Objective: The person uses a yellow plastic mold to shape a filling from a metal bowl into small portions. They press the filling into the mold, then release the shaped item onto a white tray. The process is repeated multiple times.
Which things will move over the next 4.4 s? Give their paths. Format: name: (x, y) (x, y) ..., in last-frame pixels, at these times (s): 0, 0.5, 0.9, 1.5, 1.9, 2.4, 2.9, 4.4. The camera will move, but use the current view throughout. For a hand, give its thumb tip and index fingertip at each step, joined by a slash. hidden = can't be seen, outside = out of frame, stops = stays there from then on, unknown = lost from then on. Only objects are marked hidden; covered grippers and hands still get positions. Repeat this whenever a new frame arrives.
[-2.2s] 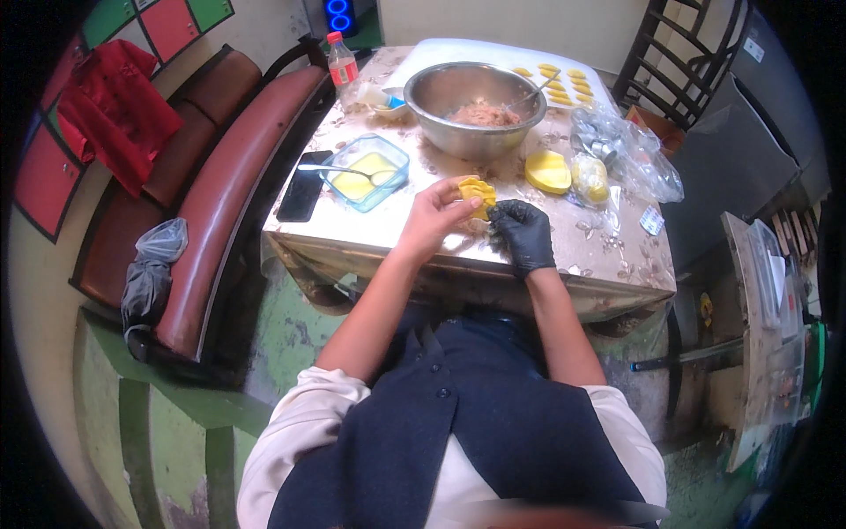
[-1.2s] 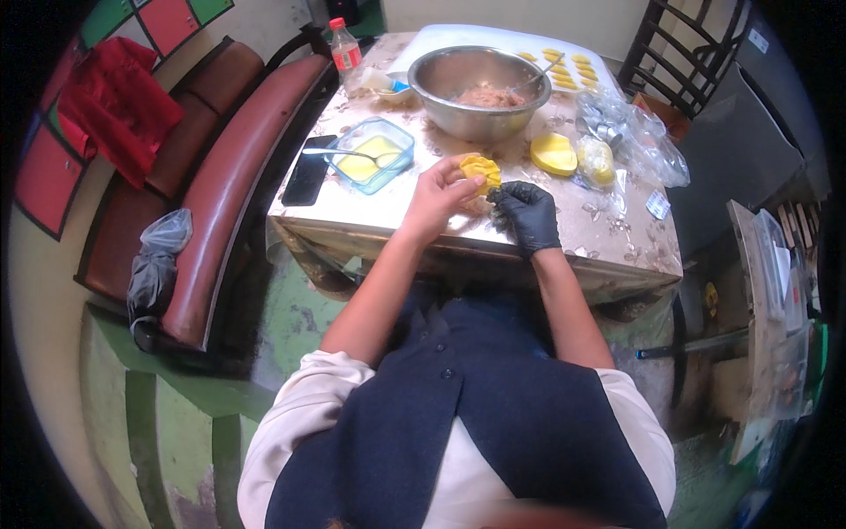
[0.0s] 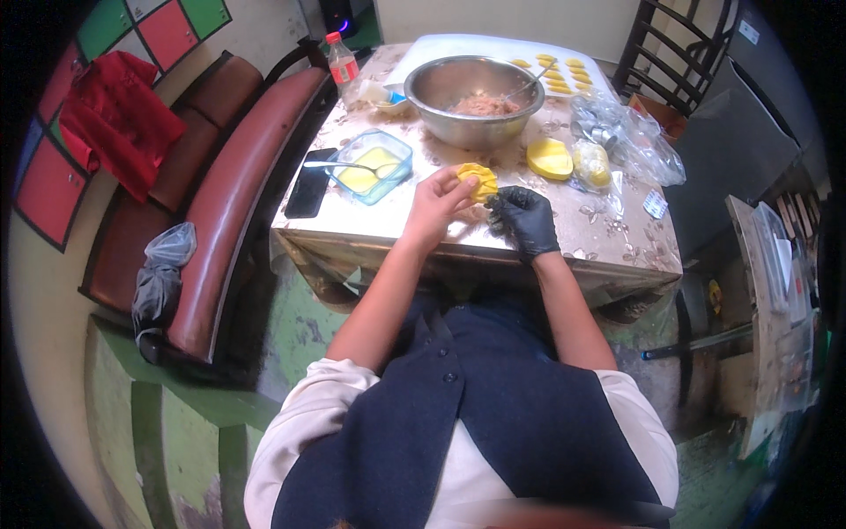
yellow pleated dumpling: (478, 183) (479, 182) (480, 183) (485, 181) (486, 183) (485, 184) (487, 187) (489, 201)
left hand: (473, 178)/(474, 170) (480, 190)/(478, 171) (470, 178)/(475, 175) (471, 178)/(477, 174) (478, 189)/(478, 176) (476, 187)/(476, 177) (476, 181)/(479, 177) (480, 183)/(482, 185)
right hand: (493, 199)/(490, 198) (492, 198)/(493, 203) (493, 201)/(491, 199) (502, 193)/(500, 189) (509, 189)/(504, 187) (505, 188)/(503, 189) (502, 186)/(501, 187) (491, 192)/(492, 187)

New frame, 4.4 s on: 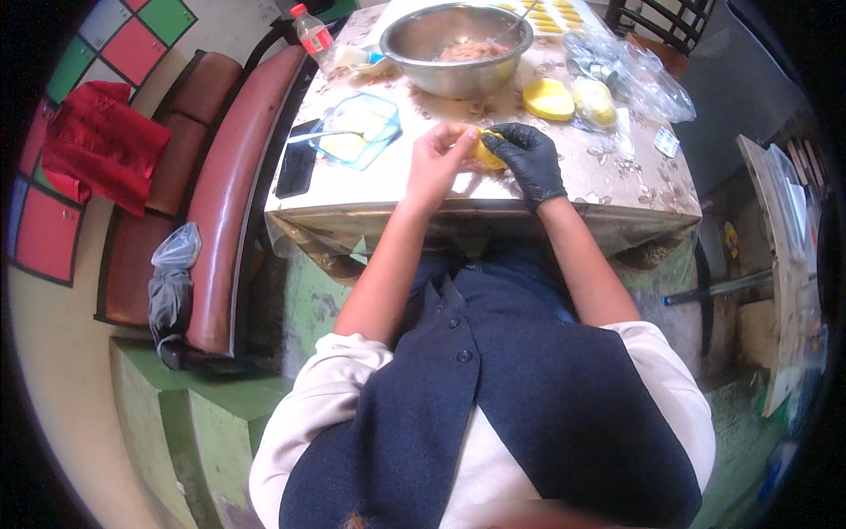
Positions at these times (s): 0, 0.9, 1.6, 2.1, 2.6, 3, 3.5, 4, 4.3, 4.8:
yellow pleated dumpling: (488, 149) (492, 144) (484, 139) (480, 134) (483, 137) (483, 142) (473, 127) (512, 143) (509, 149) (504, 134)
left hand: (475, 132)/(478, 134) (488, 140)/(485, 131) (483, 137)/(477, 127) (478, 135)/(472, 123) (479, 138)/(475, 126) (482, 136)/(478, 128) (469, 127)/(466, 117) (483, 181)/(484, 147) (471, 145)/(471, 127) (467, 141)/(472, 137)
right hand: (489, 140)/(489, 135) (503, 128)/(497, 127) (499, 131)/(496, 131) (499, 133)/(494, 135) (498, 133)/(495, 136) (497, 134)/(495, 134) (520, 120)/(505, 126) (541, 120)/(496, 124) (517, 153)/(499, 131) (501, 152)/(492, 130)

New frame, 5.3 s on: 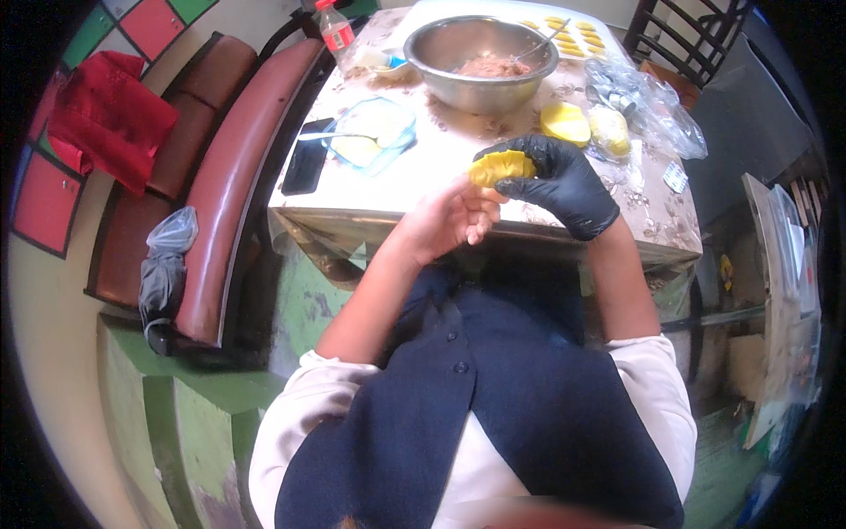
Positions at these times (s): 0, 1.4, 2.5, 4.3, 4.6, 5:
yellow pleated dumpling: (501, 168) (390, 181) (419, 133) (425, 141) (428, 139) (452, 153)
left hand: (463, 171)/(498, 191) (378, 185)/(384, 173) (416, 140)/(402, 125) (419, 151)/(407, 136) (423, 147)/(411, 132) (444, 158)/(429, 140)
right hand: (501, 187)/(490, 156) (406, 117)/(404, 113) (439, 124)/(439, 111) (458, 148)/(458, 135) (456, 151)/(458, 137) (470, 136)/(470, 126)

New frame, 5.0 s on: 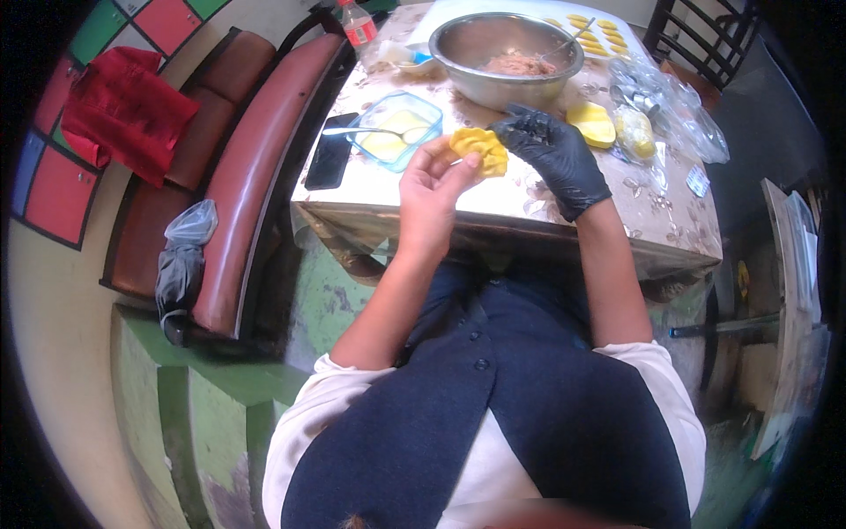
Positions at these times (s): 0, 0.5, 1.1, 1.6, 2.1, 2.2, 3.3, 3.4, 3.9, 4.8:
yellow pleated dumpling: (480, 151) (500, 163) (496, 171) (493, 170) (501, 168) (496, 166) (550, 156) (590, 148) (599, 13) (543, 19)
left hand: (472, 156)/(456, 137) (481, 160)/(470, 143) (478, 158)/(474, 153) (473, 157)/(471, 155) (479, 157)/(481, 153) (490, 163)/(485, 155) (522, 156)/(516, 126) (517, 164)/(513, 130) (473, 190)/(478, 178) (468, 199)/(470, 181)
right hand: (499, 135)/(498, 124) (500, 150)/(497, 142) (493, 156)/(488, 147) (486, 166)/(485, 154) (496, 153)/(493, 147) (494, 151)/(490, 144) (560, 155)/(540, 148) (595, 149)/(577, 138) (596, 16)/(595, 14) (545, 12)/(539, 13)

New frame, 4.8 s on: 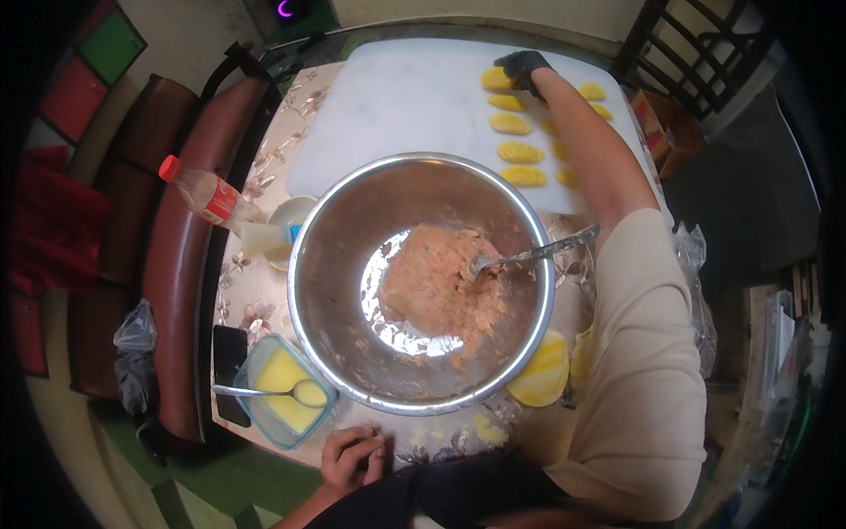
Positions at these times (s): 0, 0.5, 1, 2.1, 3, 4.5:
left hand: (378, 444)/(377, 440) (372, 445)/(372, 438) (381, 446)/(383, 438) (373, 447)/(375, 436) (377, 439)/(370, 431) (350, 422)/(347, 409)
right hand: (502, 65)/(493, 63) (574, 29)/(575, 30) (639, 273)/(639, 251) (554, 344)/(557, 328) unknown

